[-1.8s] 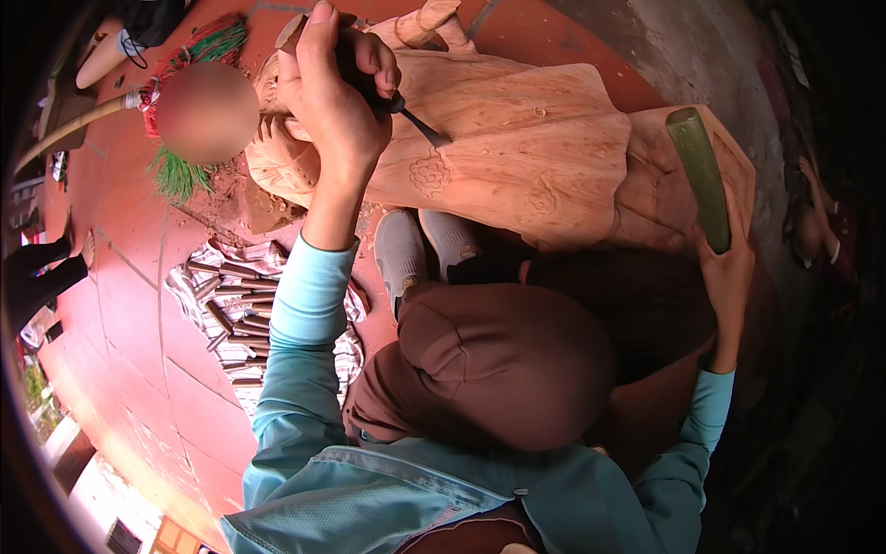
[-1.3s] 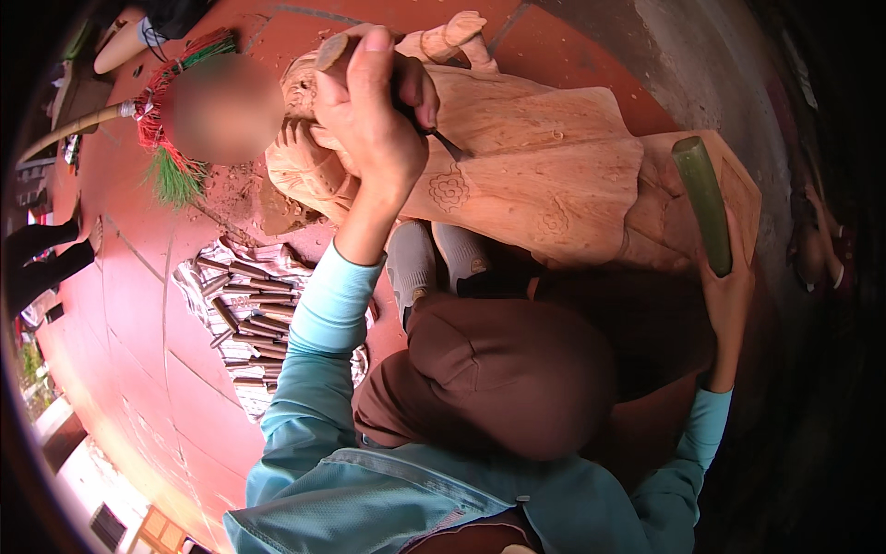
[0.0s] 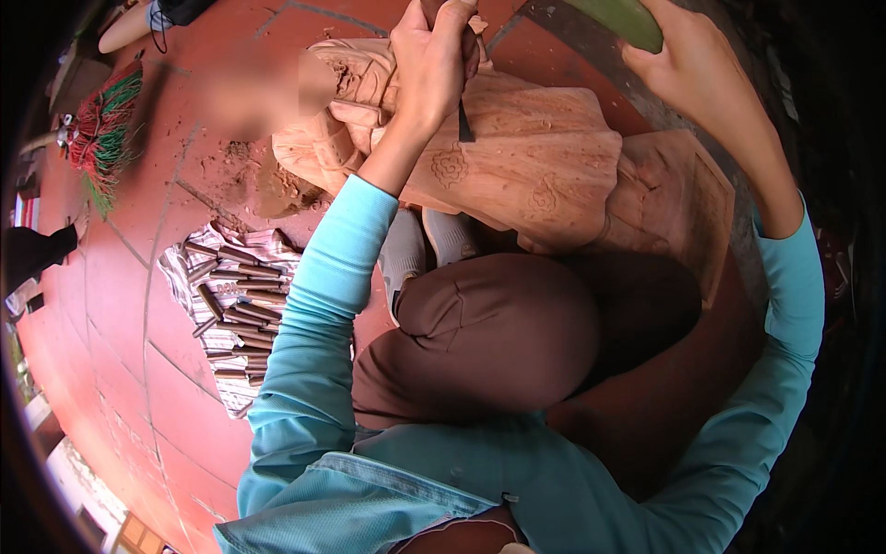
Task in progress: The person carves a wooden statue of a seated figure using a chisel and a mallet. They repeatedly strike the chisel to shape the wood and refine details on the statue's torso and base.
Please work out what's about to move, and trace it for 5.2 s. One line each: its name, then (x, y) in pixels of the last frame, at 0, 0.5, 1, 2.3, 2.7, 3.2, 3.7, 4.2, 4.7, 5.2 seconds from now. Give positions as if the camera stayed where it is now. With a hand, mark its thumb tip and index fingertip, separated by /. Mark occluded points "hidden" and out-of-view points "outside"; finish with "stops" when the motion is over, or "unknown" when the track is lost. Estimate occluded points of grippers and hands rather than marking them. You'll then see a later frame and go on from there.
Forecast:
wooden-handled chisel: (460, 62) (468, 67) (481, 74) (442, 74) (458, 77) (471, 73) (519, 75) (465, 76) (460, 76) (522, 95)
long green mallet: (648, 39) (659, 47) (667, 71) (693, 146) (697, 146) (695, 99) (724, 159) (714, 269) (717, 289) (719, 290)
left hand: outside (472, 0)/outside (511, 13)/(509, 22) (436, 6)/(445, 13) (464, 17)/(480, 15) (481, 8)/(490, 12) (553, 46)/(548, 52) (479, 8)/(489, 19) (460, 6)/(473, 13) (577, 51)/(576, 74)
right hand: (638, 36)/outside (651, 54)/outside (662, 74)/outside (673, 158)/(675, 69) (663, 139)/(676, 49) (663, 93)/(665, 1) (702, 171)/(721, 81) (697, 287)/(729, 248) (698, 292)/(735, 272) (696, 295)/(732, 277)

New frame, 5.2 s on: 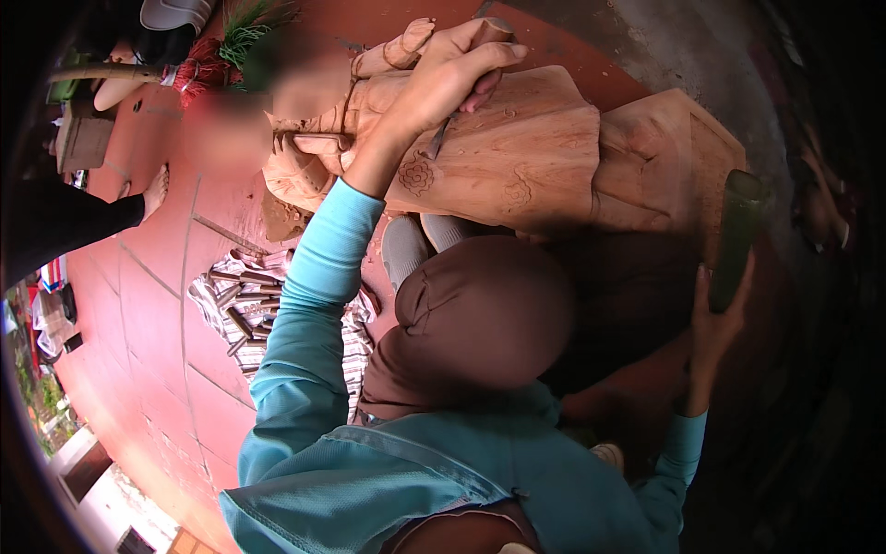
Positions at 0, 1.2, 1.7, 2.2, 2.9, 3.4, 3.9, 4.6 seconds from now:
wooden-handled chisel: (461, 94) (401, 245) (417, 246) (338, 130) (381, 100) (386, 99) (416, 89) (468, 99)
left hand: (506, 34)/(516, 58) (459, 227)/(468, 175) (457, 237)/(455, 214) (293, 53)/(310, 84) (333, 34)/(359, 35) (340, 35)/(358, 41) (403, 10)/(417, 20) (517, 44)/(508, 64)

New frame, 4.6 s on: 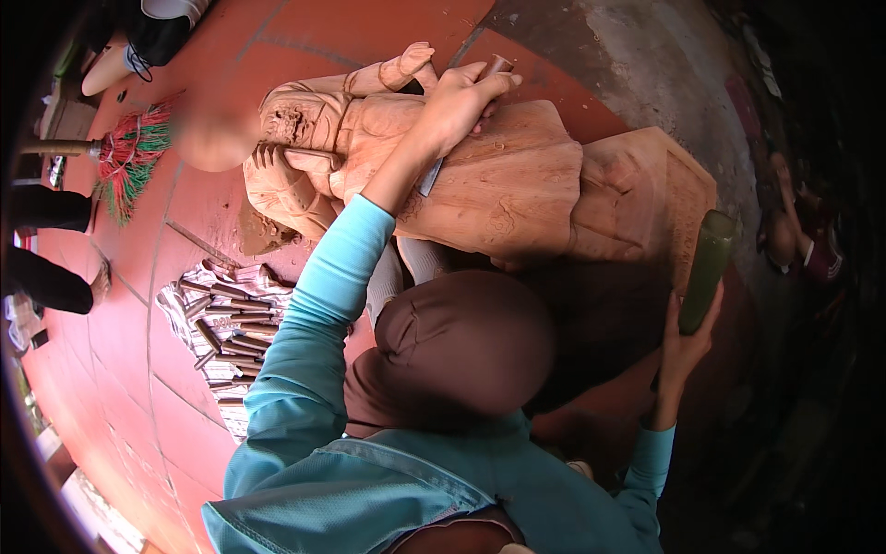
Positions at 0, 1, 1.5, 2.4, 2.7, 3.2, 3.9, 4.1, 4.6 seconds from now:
wooden-handled chisel: (461, 127) (418, 111) (424, 111) (389, 257) (358, 159) (391, 116) (406, 112) (417, 111) (449, 113)
long green mallet: (699, 294) (699, 292) (700, 293) (701, 294) (704, 293) (705, 292) (706, 285) (704, 277) (617, 86)
left hand: (515, 78)/(503, 96) (434, 29)/(444, 45) (450, 35)/(467, 58) (409, 253)/(410, 224) (392, 154)/(379, 158) (367, 40)/(380, 41) (404, 37)/(417, 39) (434, 43)/(441, 53) (486, 59)/(487, 72)
right hand: (676, 296)/(717, 275) (676, 294)/(717, 274) (676, 297)/(716, 276) (678, 295)/(717, 275) (682, 294)/(720, 274) (682, 295)/(721, 275) (681, 294)/(719, 270) (681, 286)/(718, 256) (606, 97)/(588, 26)

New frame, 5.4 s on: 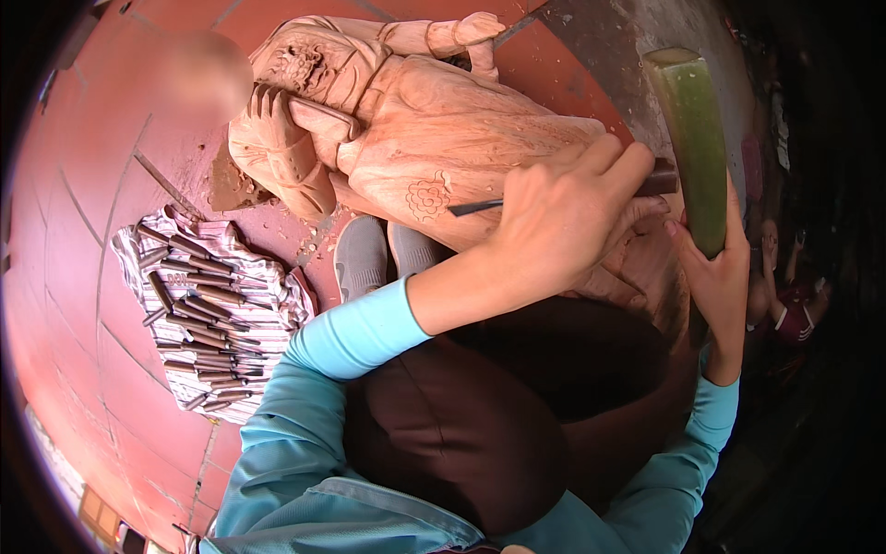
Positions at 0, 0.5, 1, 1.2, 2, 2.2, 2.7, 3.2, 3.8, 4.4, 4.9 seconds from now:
wooden-handled chisel: (561, 194) (526, 116) (505, 96) (501, 93) (513, 109) (514, 112) (532, 122) (522, 114) (529, 132) (542, 135) (538, 131)
long green mallet: (706, 208) (719, 181) (736, 119) (723, 94) (702, 102) (699, 120) (721, 150) (712, 129) (711, 154) (726, 170) (722, 158)
left hand: (655, 188)/(625, 147) (601, 72)/(563, 39) (561, 53)/(513, 10) (550, 49)/(506, 11) (563, 56)/(530, 34) (565, 60)/(536, 37) (602, 82)/(571, 49) (579, 71)/(544, 35) (596, 93)/(568, 62) (611, 101)/(584, 63) (607, 95)/(579, 56)
right hand: (678, 217)/(708, 150) (687, 206)/(718, 140) (699, 145)/(722, 71) (697, 116)/(700, 33) (692, 142)/(677, 62) (687, 156)/(676, 76) (689, 171)/(699, 101) (698, 143)/(696, 60) (685, 184)/(689, 114) (694, 189)/(708, 130) (693, 180)/(704, 113)

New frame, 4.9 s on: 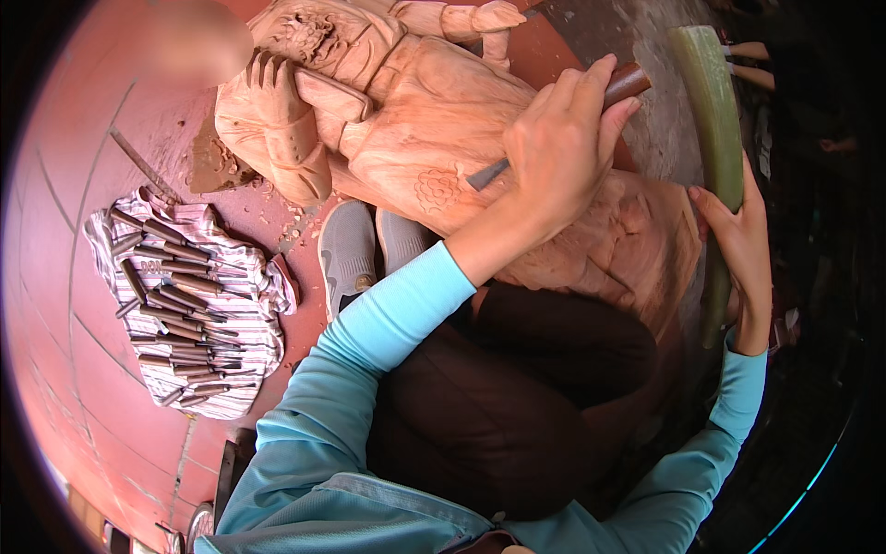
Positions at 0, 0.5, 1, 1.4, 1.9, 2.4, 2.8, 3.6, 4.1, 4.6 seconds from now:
wooden-handled chisel: (559, 129) (553, 134) (570, 145) (557, 129) (553, 134) (555, 139) (551, 133) (558, 130) (548, 126) (561, 134)
long green mallet: (724, 173) (719, 185) (718, 194) (714, 189) (704, 199) (721, 194) (702, 191) (714, 198) (727, 183) (702, 238)
left hand: (632, 103)/(609, 62) (626, 107)/(604, 67) (645, 129)/(624, 86) (629, 108)/(607, 64) (626, 112)/(604, 71) (628, 118)/(605, 77) (620, 108)/(594, 68) (635, 108)/(611, 64) (615, 106)/(595, 63) (641, 123)/(625, 75)
right hand: (695, 190)/(711, 130) (689, 202)/(706, 140) (689, 204)/(713, 144) (697, 196)/(716, 134) (689, 214)/(708, 150) (690, 206)/(713, 151) (682, 210)/(697, 142) (685, 209)/(712, 152) (697, 188)/(714, 141) (674, 252)/(705, 203)

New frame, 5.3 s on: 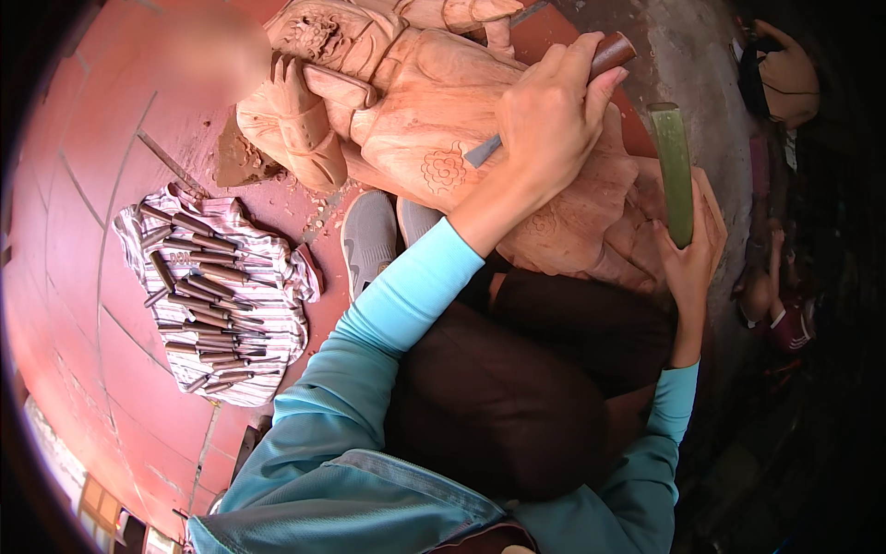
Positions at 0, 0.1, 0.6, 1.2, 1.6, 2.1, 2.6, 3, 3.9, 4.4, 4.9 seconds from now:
wooden-handled chisel: (551, 101) (548, 102) (565, 131) (552, 126) (548, 112) (580, 178) (559, 113) (554, 97) (559, 114) (551, 103) (533, 85)
long green mallet: (680, 208) (679, 208) (689, 211) (691, 204) (679, 169) (682, 175) (689, 182) stops
left hand: (613, 69)/(590, 30) (617, 79)/(596, 39) (640, 134)/(642, 91) (618, 121)/(612, 87) (608, 97)/(596, 63) (633, 165)/(633, 126) (640, 99)/(616, 59) (626, 67)/(596, 33) (633, 91)/(613, 58) (623, 70)/(600, 37) (599, 56)/(574, 16)
right hand: (663, 219)/(691, 168) (663, 222)/(691, 172) (667, 219)/(699, 171) (669, 212)/(703, 168) (656, 183)/(683, 125) (661, 191)/(688, 136) (661, 193)/(695, 142) (661, 192)/(695, 149) (656, 197)/(688, 153) stops

